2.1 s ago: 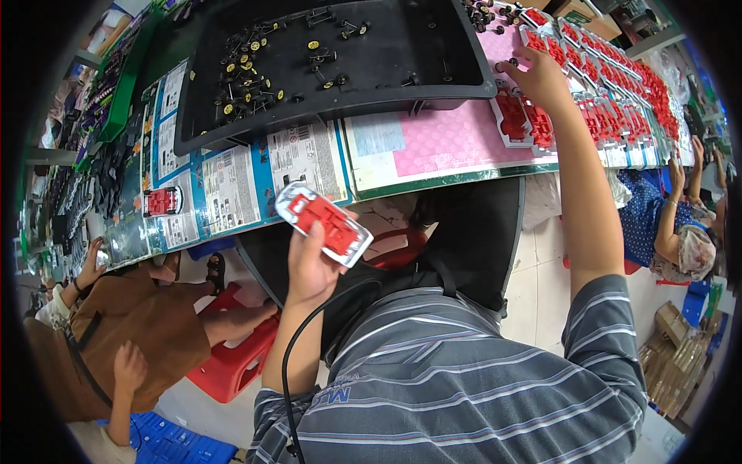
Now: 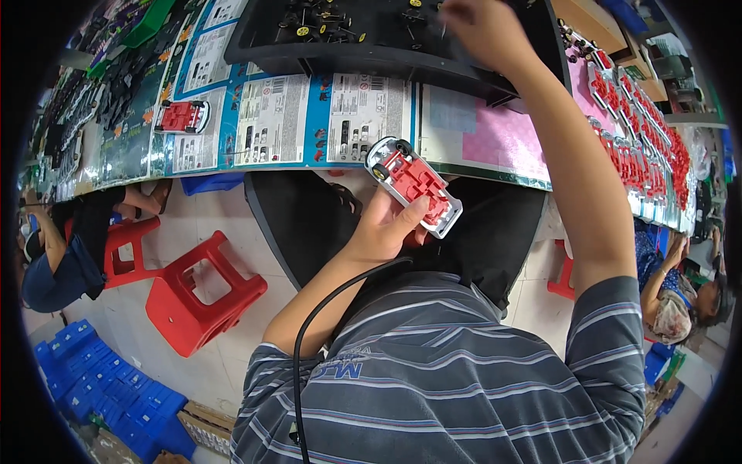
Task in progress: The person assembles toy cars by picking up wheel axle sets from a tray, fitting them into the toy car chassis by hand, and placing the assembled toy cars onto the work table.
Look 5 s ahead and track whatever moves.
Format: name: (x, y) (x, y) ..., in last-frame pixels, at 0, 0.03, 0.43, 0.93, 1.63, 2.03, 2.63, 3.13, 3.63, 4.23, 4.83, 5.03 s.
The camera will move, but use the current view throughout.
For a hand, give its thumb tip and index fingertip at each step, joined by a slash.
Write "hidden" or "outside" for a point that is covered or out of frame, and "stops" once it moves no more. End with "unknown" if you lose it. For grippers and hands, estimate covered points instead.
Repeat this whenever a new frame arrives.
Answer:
red and white toy car chassis: (414, 187) (416, 186) (412, 185) (416, 189) (413, 190) (413, 195) (413, 201) (415, 198) (418, 202) (430, 204) (415, 202) (406, 197)
black wheel axle with yellow hubs: (392, 160) (394, 160) (387, 160) (393, 164) (392, 167) (391, 172) (393, 174) (402, 170) (405, 173) (431, 184) (450, 185) (438, 226)
black wheel axle with yellow hubs: (458, 9) (458, 9) (460, 198) (453, 204) (444, 218) (456, 211) (469, 55) stops
left hand: (423, 201)/(427, 167) (423, 201)/(427, 166) (417, 198)/(417, 161) (428, 204)/(421, 163) (425, 209)/(418, 166) (423, 212)/(417, 171) (423, 214)/(423, 179) (426, 215)/(430, 182) (427, 213)/(431, 185) (444, 226)/(441, 196) (430, 215)/(426, 190) (419, 206)/(417, 181)
right hand: (450, 31)/(451, 20) (462, 11)/(466, 4) (464, 185)/(472, 182) (457, 194)/(467, 193) (440, 232)/(457, 192) (465, 212)/(466, 189) (503, 103)/(511, 81) (440, 211)/(439, 184) (463, 200)/(468, 176) (430, 200)/(448, 176) (432, 212)/(454, 167) (429, 247)/(445, 199)

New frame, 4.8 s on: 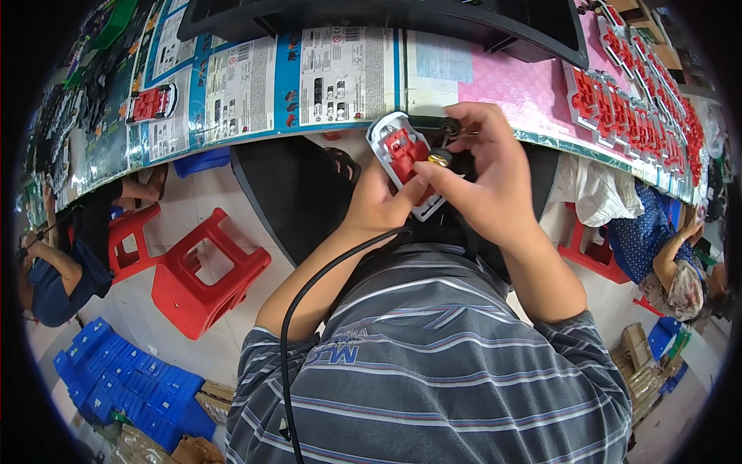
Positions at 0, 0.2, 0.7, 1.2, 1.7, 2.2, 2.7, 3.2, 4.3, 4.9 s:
red and white toy car chassis: (407, 162) (394, 157) (404, 157) (408, 158) (401, 157) (422, 175) (439, 172) (416, 161) (376, 161) (149, 147)
black wheel axle with yellow hubs: (444, 142) (433, 189) (436, 188) (436, 188) (438, 169) (412, 145) (388, 145) (376, 136) (345, 136) hidden
black wheel axle set: hidden hidden hidden hidden hidden hidden outside (592, 65) (409, 179) (172, 145)
left hand: (424, 176)/(419, 148) (411, 167)/(408, 138) (416, 168)/(409, 134) (416, 167)/(412, 138) (415, 168)/(411, 140) (424, 186)/(422, 157) (422, 182)/(418, 145) (411, 172)/(409, 134) (380, 166)/(380, 130) (142, 150)/(153, 144)
right hand: (423, 173)/(447, 120) (423, 213)/(439, 158) (425, 211)/(443, 161) (424, 211)/(443, 163) (432, 191)/(452, 146) (444, 149)/(468, 115) outside/(568, 2) (580, 77)/(585, 78) (470, 184)/(491, 152) (577, 129)/(587, 109)

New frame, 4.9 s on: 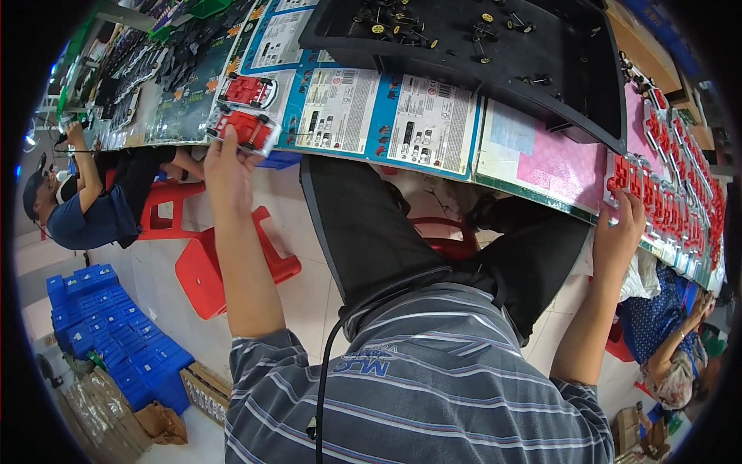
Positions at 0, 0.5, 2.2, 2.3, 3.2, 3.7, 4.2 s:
red and white toy car chassis: (243, 129) (241, 97) (241, 63) stops
red and white toy car chassis: (618, 183) (617, 182) (583, 185) (595, 193) (480, 176) (476, 161) (512, 150)
red and white toy car with wheels: (248, 90) (260, 72) (269, 49) stops
black wheel axle set: (257, 135) (229, 85) (240, 53) stops
black wheel axle with yellow hubs: hidden hidden hidden hidden (599, 112) (599, 98) (544, 183)
left hand: (229, 128)/(239, 126) (228, 90)/(236, 99) unknown
right hand: (609, 207)/(621, 190) (606, 206)/(614, 193) (560, 221)/(569, 214) (566, 227)/(577, 222) (592, 131)/(599, 108) (593, 118)/(604, 90) (539, 209)/(560, 169)

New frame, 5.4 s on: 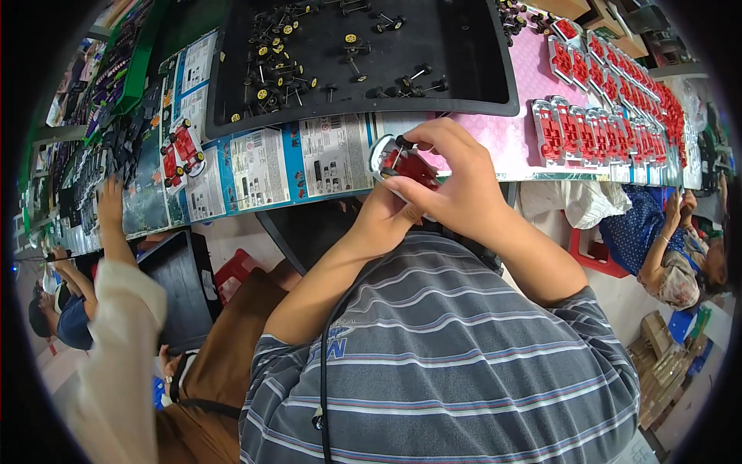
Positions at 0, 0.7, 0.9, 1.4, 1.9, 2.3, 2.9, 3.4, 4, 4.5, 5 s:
red and white toy car chassis: (408, 172) (413, 178) (416, 177) (412, 179) (420, 169) (408, 170) (405, 167) (358, 175) (227, 147) (209, 133) (209, 140)
black wheel axle with yellow hubs: (395, 158) (396, 157) (402, 154) (392, 160) (404, 146) (391, 154) (383, 145) (328, 156) (210, 136) (204, 147) (194, 165)
black wheel axle set: hidden hidden hidden (544, 42) (477, 169) (441, 189) (436, 182) (381, 187) (239, 157) (202, 118) (185, 133)
left hand: (424, 199)/(423, 168) (423, 193)/(426, 171) (427, 193)/(431, 170) (429, 195)/(427, 172) (432, 184)/(433, 164) (421, 188)/(417, 156) (413, 177)/(411, 145) (353, 179)/(362, 152) (216, 148)/(225, 149) (203, 141)/(192, 151) (317, 152)/(317, 153)
right hand: (400, 183)/(413, 139) (516, 117)/(521, 116) (526, 65)/(530, 59) (534, 49)/(540, 46) (472, 196)/(485, 182) (438, 215)/(449, 188) (446, 212)/(458, 172) (475, 182)/(486, 169) (523, 145)/(528, 143) (544, 159)/(553, 143) (545, 155)/(550, 145)

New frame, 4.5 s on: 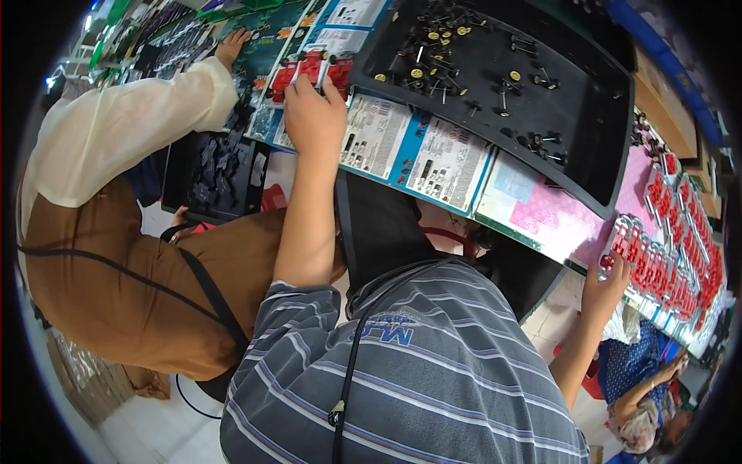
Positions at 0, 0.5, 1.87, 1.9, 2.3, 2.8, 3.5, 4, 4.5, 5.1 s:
red and white toy car chassis: (614, 246) (608, 245) (513, 214) (513, 214) (515, 213) (503, 208) (510, 213) (513, 211) (511, 214) (508, 220)
black wheel axle set: hidden hidden hidden hidden hidden hidden hidden hidden (578, 208) (562, 230)
large black plastic tray: (504, 84) (504, 84) (512, 81) (512, 82) (524, 87) (505, 79) stops
left hand: (329, 81)/(311, 83) (450, 159)/(449, 159) (502, 219)/(511, 201) (502, 218)/(510, 201) (502, 215)/(509, 200) (488, 202)/(497, 184) (488, 202)/(501, 198) (515, 207)/(522, 197) (521, 222)/(524, 200) (517, 230)/(520, 210)
right hand: (600, 262)/(614, 252) (603, 259)/(611, 253) (612, 185)/(618, 157) (609, 184)/(615, 158) (602, 205)/(612, 186) (595, 138)/(612, 141) (611, 157)/(620, 158) (593, 204)/(607, 195) (571, 212)/(587, 202) (551, 236)/(568, 218)

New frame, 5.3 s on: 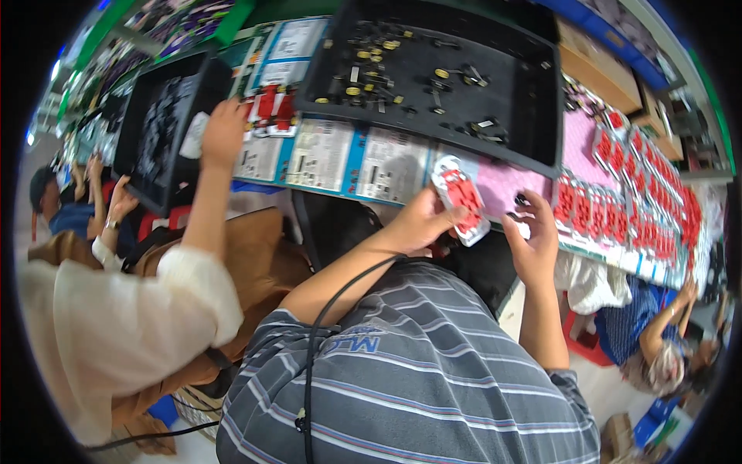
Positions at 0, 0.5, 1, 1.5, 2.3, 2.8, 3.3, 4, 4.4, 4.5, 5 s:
red and white toy car chassis: (460, 201) (457, 195) (447, 192) (449, 188) (462, 199) (455, 207) (460, 208) (442, 198) stops
black wheel axle set: (517, 209) (474, 218) (467, 209) (467, 205) (485, 216) hidden hidden (463, 218) stops
black wheel axle set: hidden hidden hidden (567, 119) (480, 193) (447, 191) (455, 195) (476, 221) stops
left hand: (466, 211)/(467, 190) (467, 213)/(462, 185) (455, 204)/(451, 180) (452, 198)/(452, 178) (473, 221)/(472, 195) (463, 227)/(464, 202) (466, 235)/(466, 205) (450, 214)/(445, 178) stops
right hand: (506, 221)/(523, 194) (470, 236)/(490, 199) (522, 207)/(536, 189) (557, 123)/(561, 115) (474, 216)/(494, 202) (446, 220)/(469, 179) (450, 217)/(471, 178) (469, 243)/(488, 202) stops

